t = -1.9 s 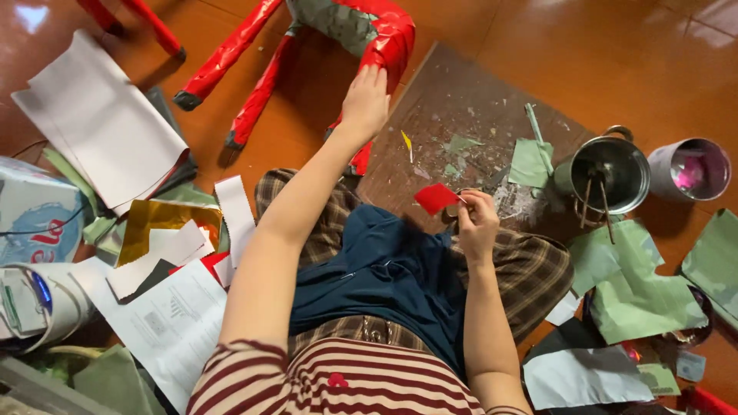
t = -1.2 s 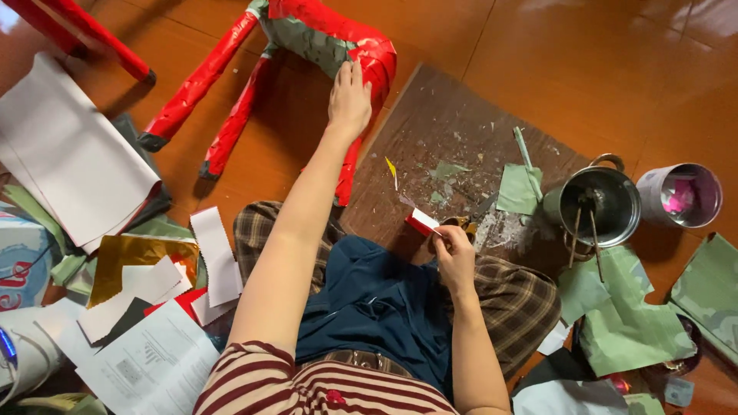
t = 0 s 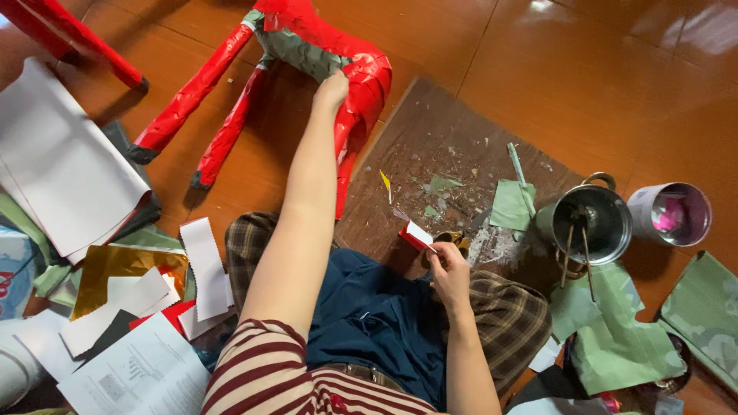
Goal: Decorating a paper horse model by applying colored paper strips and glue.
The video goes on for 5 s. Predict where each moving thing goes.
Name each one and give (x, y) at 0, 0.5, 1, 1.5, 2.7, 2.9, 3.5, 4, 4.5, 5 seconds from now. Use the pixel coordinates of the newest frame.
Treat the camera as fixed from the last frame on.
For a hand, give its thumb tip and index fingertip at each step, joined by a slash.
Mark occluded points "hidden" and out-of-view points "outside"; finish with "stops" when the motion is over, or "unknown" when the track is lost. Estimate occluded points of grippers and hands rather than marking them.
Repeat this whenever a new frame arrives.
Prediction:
red paper horse model: (323, 48) (324, 61) (346, 79) (322, 44) (324, 29) (325, 27) (323, 28) (319, 29) (311, 30) (307, 36)
short red paper strip: (416, 235) (412, 241) (408, 261) (328, 298) (339, 88) (336, 92) (333, 93) (326, 93) (323, 89) (314, 85)
left hand: (340, 62)/(340, 69) (331, 181)/(308, 143) (289, 128)/(303, 96) (272, 212)/(294, 180) (297, 129)/(275, 78) (321, 78)/(310, 30) (324, 81)/(305, 28) (314, 95)/(278, 25) (310, 88)/(308, 83) (304, 109)/(299, 82)
right hand: (432, 252)/(431, 248) (426, 248)/(426, 245) (422, 273)/(422, 269) (367, 286)/(367, 281) (349, 32)/(358, 25) (349, 31)/(361, 26) (350, 62)/(340, 25) (339, 92)/(336, 69) (344, 88)/(336, 78) (375, 88)/(376, 82)

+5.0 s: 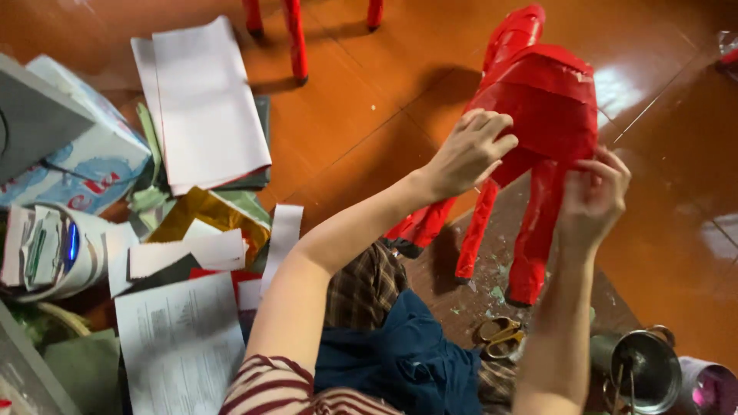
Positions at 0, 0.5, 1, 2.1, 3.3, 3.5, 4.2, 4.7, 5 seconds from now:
red paper horse model: (540, 104) (576, 102) (574, 143) (522, 113) (483, 79) (466, 81) (482, 107) (490, 116) (489, 114)
short red paper strip: (525, 144) (556, 146) (558, 167) (509, 134) hidden hidden hidden hidden hidden
left hand: (498, 158)/(513, 136) (473, 212)/(480, 196) (467, 242)/(479, 243) (430, 266)/(443, 266) (398, 231)/(430, 246) (385, 232)/(426, 233) (405, 256)/(435, 262) stops
right hand: (570, 170)/(575, 165) (480, 271)/(475, 266) (493, 266)/(501, 249) (515, 160)/(517, 140) (474, 170)/(472, 165) (458, 157)/(455, 151) (451, 140)/(449, 151) (484, 153)/(473, 146) (500, 163)/(481, 145)

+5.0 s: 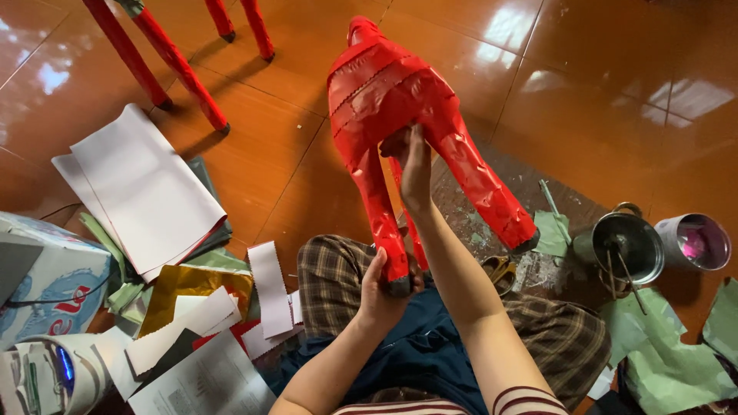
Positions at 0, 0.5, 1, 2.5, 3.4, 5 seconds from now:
red paper horse model: (386, 92) (385, 91) (402, 91) (378, 112) (306, 144) (295, 100)
left hand: (378, 250)/(405, 242) (380, 251)/(405, 239) (389, 249)/(411, 246) (305, 205)/(287, 191) (299, 217)/(283, 214) (281, 60)/(275, 55)
right hand: (417, 129)/(395, 121) (396, 120)/(394, 109) (423, 195)/(406, 185) (417, 184)/(419, 175) (379, 190)/(383, 173) (417, 236)/(417, 219)

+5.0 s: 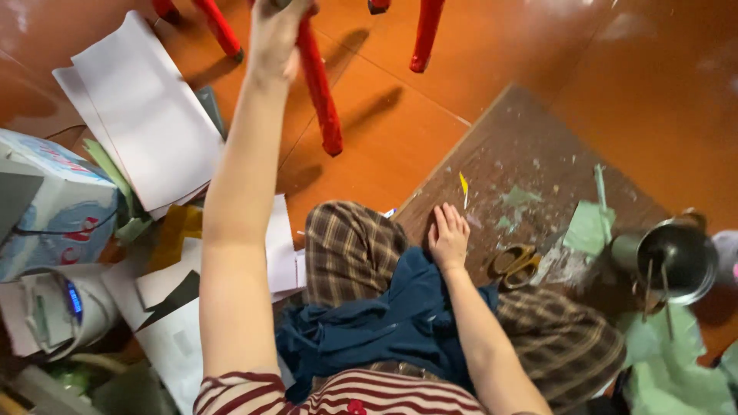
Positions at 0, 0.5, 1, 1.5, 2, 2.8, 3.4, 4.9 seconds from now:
red paper horse model: (317, 46) (314, 34) (312, 26) (311, 19) stops
stack of white-backed red paper strips: (280, 242) (280, 242) (280, 242) (280, 242) (280, 242) (265, 226) (311, 204) (402, 234)
right hand: (433, 224)/(436, 206) (435, 232)/(439, 213) (433, 236)/(437, 216) (426, 229)/(431, 209) (425, 220)/(431, 199) (429, 225)/(429, 208) (422, 219)/(424, 220) (414, 225)/(416, 226)

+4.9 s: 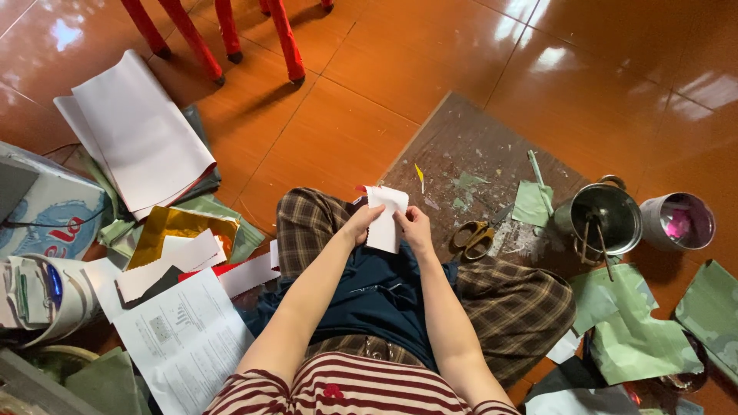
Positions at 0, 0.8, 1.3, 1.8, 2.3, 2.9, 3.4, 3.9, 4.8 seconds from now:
stack of white-backed red paper strips: (384, 217) (381, 207) (404, 205) (418, 202) (348, 147) (247, 240) (176, 239) (178, 237) (187, 248)
left hand: (386, 205)/(393, 205) (388, 202)/(393, 198) (393, 207)/(394, 194) (388, 196)/(390, 190) (313, 163)/(314, 153) (252, 245)/(255, 240) (177, 237)/(154, 215) (175, 248)/(169, 240) (176, 270)/(194, 240)
right hand: (395, 211)/(398, 212) (425, 206)/(429, 196) (400, 207)/(409, 208) (406, 204)/(407, 203) (430, 207)/(432, 205) (441, 212)/(449, 196) (440, 210)/(443, 195) (446, 206)/(449, 190) (447, 211)/(450, 194)

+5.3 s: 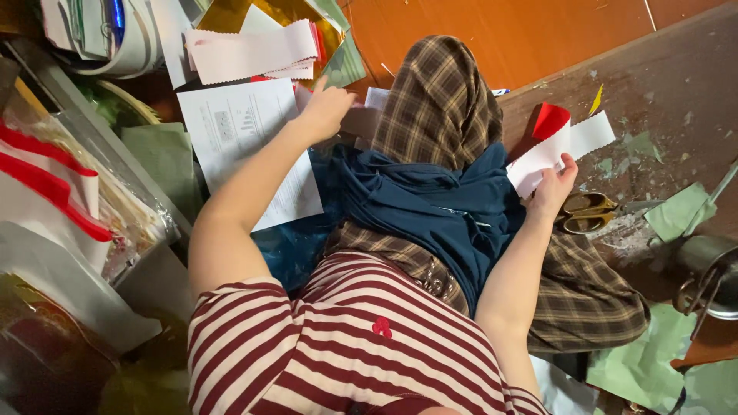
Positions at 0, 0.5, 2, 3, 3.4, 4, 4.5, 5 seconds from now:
folded white-backed red strips with zigzag edges: (551, 152) (554, 144) (561, 149) (548, 152) (538, 145) (531, 155) (520, 160) (536, 216)
long white-backed red paper strip: (352, 119) (316, 38) (271, 44) stops
gold foil sheet with white back: (277, 14) hidden outside outside outside outside stops
left hand: (338, 110)/(352, 98) outside (276, 9)/outside outside outside (520, 137)/(505, 154) (549, 132)/(556, 150) (535, 216)/(544, 220)
right hand: (546, 168)/(564, 151) (547, 164)/(565, 146) (553, 167)/(571, 150) (544, 168)/(563, 152) (534, 164)/(554, 148) (538, 169)/(566, 154) (506, 197)/(541, 168) (578, 228)/(583, 222)

